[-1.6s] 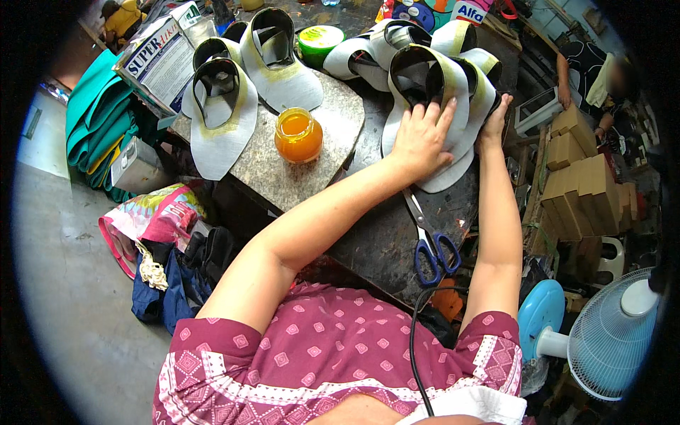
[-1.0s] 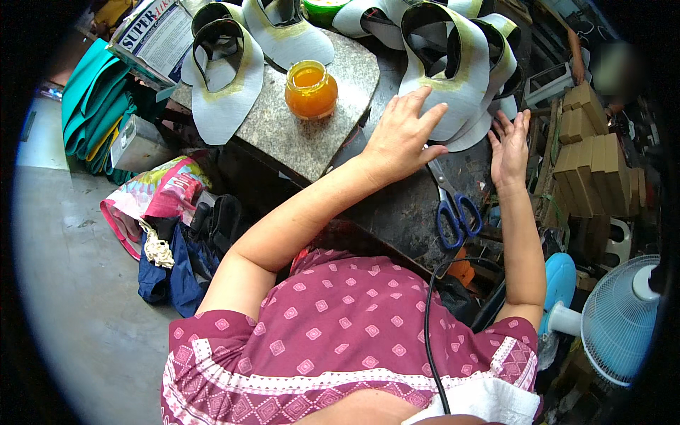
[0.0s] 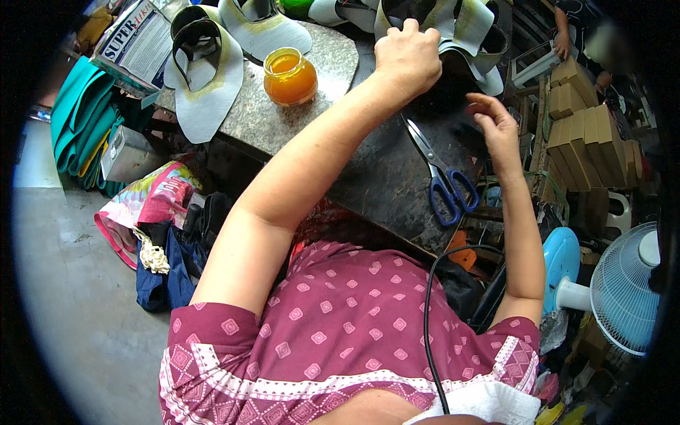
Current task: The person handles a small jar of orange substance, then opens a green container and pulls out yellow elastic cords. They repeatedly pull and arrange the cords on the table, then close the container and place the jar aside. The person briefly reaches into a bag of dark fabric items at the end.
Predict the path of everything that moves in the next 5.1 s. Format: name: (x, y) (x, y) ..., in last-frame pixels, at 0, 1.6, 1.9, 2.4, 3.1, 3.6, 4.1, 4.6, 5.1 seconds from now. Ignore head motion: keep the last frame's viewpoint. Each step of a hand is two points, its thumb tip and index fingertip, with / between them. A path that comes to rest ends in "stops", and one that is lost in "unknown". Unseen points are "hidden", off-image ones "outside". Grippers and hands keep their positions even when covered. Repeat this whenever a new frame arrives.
stack of grey shoe uppers: (446, 30) (460, 19) (446, 6) (446, 11) (447, 11) (439, 37) (439, 30) stops
glass jar of orange glue: (290, 78) (290, 78) (290, 78) (290, 78) (290, 78) (290, 78) (291, 81) (311, 83) (308, 82)
gold jar lid: hidden hidden hidden hidden hidden (503, 108) (299, 59) (307, 65) (316, 58)
left hand: (431, 55)/(427, 41) (428, 7)/(427, 2) (436, 19)/(436, 12) (463, 43)/(458, 34) (447, 34)/(444, 26) (450, 104)/(445, 67) (322, 102)/(241, 60) (334, 109)/(259, 53) (333, 109)/(252, 54)
right hand: (477, 113)/(468, 93) (439, 73)/(431, 53) (440, 87)/(444, 63) (424, 112)/(427, 91) (476, 60)/(492, 46) (523, 108)/(534, 81) (310, 39)/(296, 12) (313, 41)/(292, 5) (332, 45)/(298, 4)

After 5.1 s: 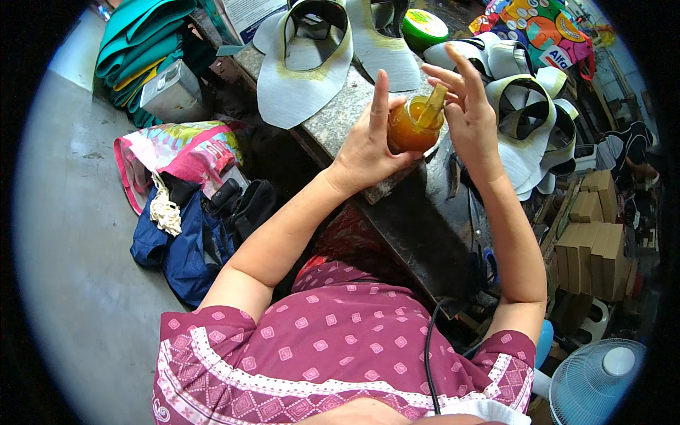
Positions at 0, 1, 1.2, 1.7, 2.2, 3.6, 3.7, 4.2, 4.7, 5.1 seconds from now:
glass jar of orange glue: (413, 125) (404, 127) (406, 138) (417, 132) (419, 140) (428, 140) (430, 139) (420, 135) stops
gold jar lid: (431, 107) hidden hidden (416, 119) hidden (440, 128) (442, 128) (428, 121) stops
left hand: (417, 156)/(380, 72) (416, 157)/(383, 79) (419, 155)/(411, 110) (421, 161)/(406, 111) (429, 155)/(415, 113) (430, 170)/(414, 112) (430, 169)/(413, 111) (428, 165)/(412, 113) (426, 164)/(407, 110) (430, 164)/(413, 104)
right hand: (447, 102)/(444, 50) (402, 126)/(385, 71) (407, 117)/(371, 71) (408, 132)/(388, 83) (412, 114)/(408, 61) (426, 92)/(425, 61) (431, 90)/(429, 57) (425, 139)/(411, 87) (438, 87)/(448, 49) (432, 93)/(439, 58)

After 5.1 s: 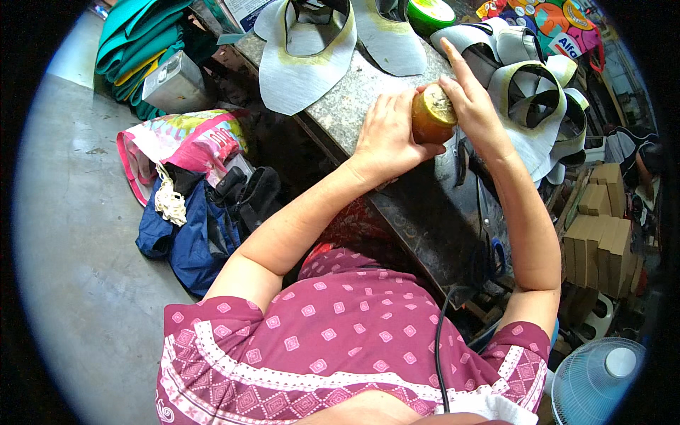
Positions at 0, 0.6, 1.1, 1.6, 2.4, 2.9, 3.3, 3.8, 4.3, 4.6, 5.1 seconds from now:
green plastic tub: (428, 18) (428, 18) (428, 18) (428, 18) (428, 18) (428, 18) (428, 18) (428, 18) (426, 21) (436, 3) (512, 94)
green lid with printed label: (432, 8) (432, 8) (432, 8) (432, 8) (432, 8) (432, 8) (432, 8) (432, 8) (424, 8) outside (528, 89)
right hand: (440, 78)/(446, 42) (427, 118)/(436, 77) (432, 123)/(451, 94) (429, 118)/(438, 95) (520, 74)/(441, 81) (453, 158)/(440, 121) (503, 115)/(465, 123) (468, 63)/(468, 38) (413, 24)/outside outside (523, 102)/(529, 50)

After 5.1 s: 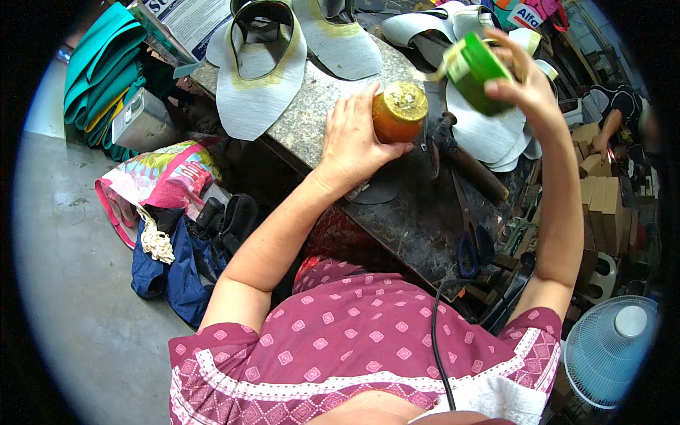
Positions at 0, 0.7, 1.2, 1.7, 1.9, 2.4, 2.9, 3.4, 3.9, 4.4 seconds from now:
glass jar of orange glue: (397, 114) (450, 73) stops
gold jar lid: (405, 101) (456, 60) (461, 64) stops
green plastic tub: (474, 76) (485, 180) (503, 233) (490, 217) (465, 198) (440, 185) (457, 158) (432, 177) stops
green lid with printed label: (489, 69) (504, 175) (524, 235) (512, 220) (485, 199) (454, 185) (468, 159) (441, 173) stops
yellow elastic cord: (433, 74) (447, 169) (472, 220) (458, 199) (433, 181) (416, 160) (427, 143) (378, 160) (387, 149) (395, 143)
blue-handled scissors: (471, 234) (471, 234) (471, 234) (471, 234) (471, 234) (471, 234) (471, 234) (471, 234) (471, 234) (479, 216)
hammer with wooden handle: (467, 165) (467, 165) (485, 178) (478, 163) hidden hidden hidden (469, 150) (496, 149) (509, 167)
left hand: (406, 144)/(381, 86) (452, 99)/(432, 56) (462, 169)/(471, 157) (493, 138)/(485, 127) (455, 162)/(445, 149) (409, 170)/(402, 165) (419, 149)/(409, 145) (376, 158)/(374, 155) (381, 149)/(379, 147) (392, 143)/(387, 141)
right hand: (485, 84)/(485, 28) (481, 201)/(508, 135) (500, 257)/(534, 200) (482, 239)/(522, 183) (457, 220)/(496, 159) (423, 217)/(462, 136) (444, 191)/(476, 112) (473, 162)/(482, 130) (502, 161)/(515, 133) (477, 227)/(483, 196)

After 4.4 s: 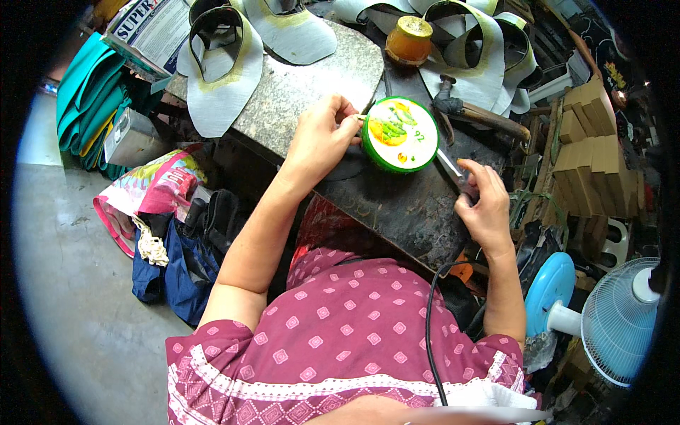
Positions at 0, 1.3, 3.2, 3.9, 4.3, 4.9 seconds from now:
green plastic tub: (398, 142) (410, 154) (410, 153) (434, 153) (433, 144) (415, 139)
green lid with printed label: (402, 133) (417, 149) (414, 147) (428, 143) (434, 134) (431, 108)
yellow elastic cord: (360, 118) (377, 135) (337, 114) (296, 130) stops
blue-handled scissors: (460, 181) (485, 108) stops
left hand: (356, 118)/(352, 118) (345, 137)/(342, 132) (281, 105)/(275, 100) (416, 181)/(446, 110) (438, 162)/(435, 93) (441, 83)/(425, 75)
right hand: (465, 195)/(465, 161) (401, 178)/(407, 94) (405, 137)/(415, 72) (420, 183)/(483, 102) (406, 170)/(479, 103) (451, 123)/(458, 87)

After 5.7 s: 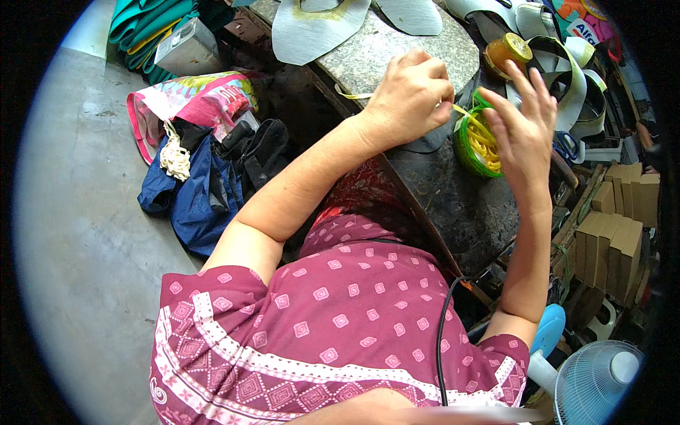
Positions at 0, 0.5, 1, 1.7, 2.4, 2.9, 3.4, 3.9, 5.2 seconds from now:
yellow elastic cord: (463, 113) (445, 72) (446, 64) (503, 77) (538, 98) (518, 85) (517, 65) (509, 65) (406, 48)
left hand: (446, 105)/(444, 98) (417, 51)/(413, 46) (396, 4)/(392, 5) (518, 48)/(508, 49) (555, 51)/(549, 60) (523, 12)/(525, 19) outside (545, 44)/(532, 44) outside
right hand: (486, 110)/(484, 90) (464, 99)/(463, 99) (484, 159)/(484, 143) (542, 105)/(525, 71) (546, 117)/(524, 92) (509, 151)/(508, 140) (493, 172)/(505, 142) (532, 170)/(541, 143) (518, 150)/(514, 155)

